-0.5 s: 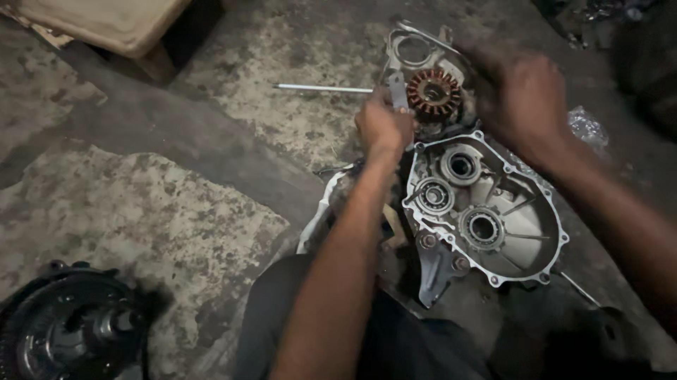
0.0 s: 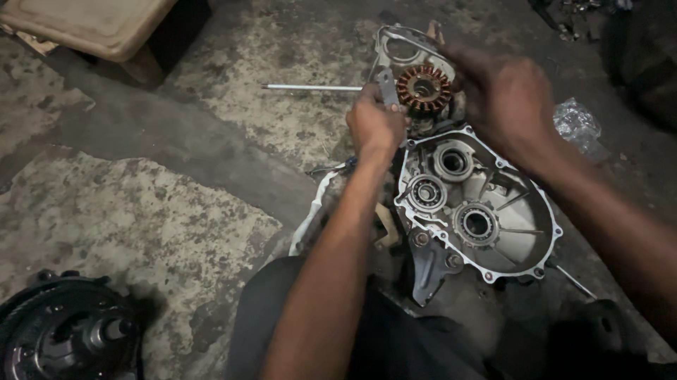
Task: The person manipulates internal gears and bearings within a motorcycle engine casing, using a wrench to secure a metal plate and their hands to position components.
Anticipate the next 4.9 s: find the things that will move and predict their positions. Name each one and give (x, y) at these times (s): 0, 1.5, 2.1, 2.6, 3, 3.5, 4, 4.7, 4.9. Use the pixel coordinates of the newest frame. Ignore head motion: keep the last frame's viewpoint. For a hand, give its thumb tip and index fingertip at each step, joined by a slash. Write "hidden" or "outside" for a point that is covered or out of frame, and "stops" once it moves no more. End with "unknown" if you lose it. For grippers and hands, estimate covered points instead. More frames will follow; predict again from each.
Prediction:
silver open-end wrench: (434, 47) (435, 27) (410, 66) (461, 28) (543, 77) (542, 123) (539, 126) (496, 105) (535, 84)
flat slotted metal plate: (390, 97) (380, 108) (383, 104) (383, 105) (387, 95) (441, 110) (438, 116) (445, 128) (444, 126)
left hand: (393, 107)/(385, 92) (384, 114)/(373, 103) (391, 118)/(381, 108) (397, 119)/(383, 102) (395, 94)/(385, 89) (440, 107)/(447, 91) (444, 109)/(453, 97) (450, 124)/(457, 111) (446, 121)/(456, 112)
right hand: (467, 78)/(445, 50) (474, 67)/(446, 21) (453, 99)/(426, 66) (461, 80)/(443, 55) (551, 128)/(550, 106) (571, 152)/(552, 165) (563, 151)/(544, 160) (543, 112)/(534, 105) (546, 122)/(541, 111)

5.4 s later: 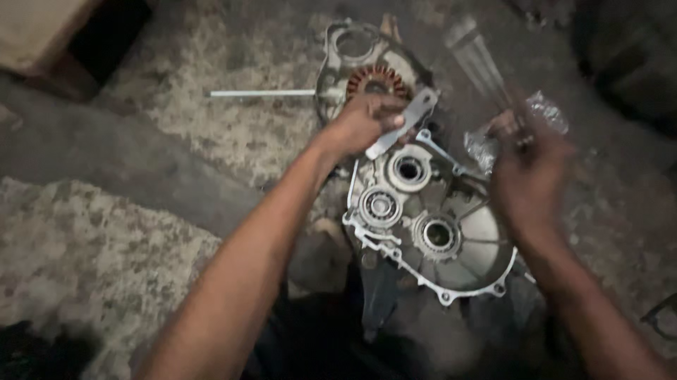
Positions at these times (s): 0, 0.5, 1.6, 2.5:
silver open-end wrench: (492, 82) (505, 76) (481, 88) (510, 62)
right hand: (494, 124)/(494, 101) (494, 126)/(498, 113) (488, 124)/(491, 105) (495, 139)/(503, 108)

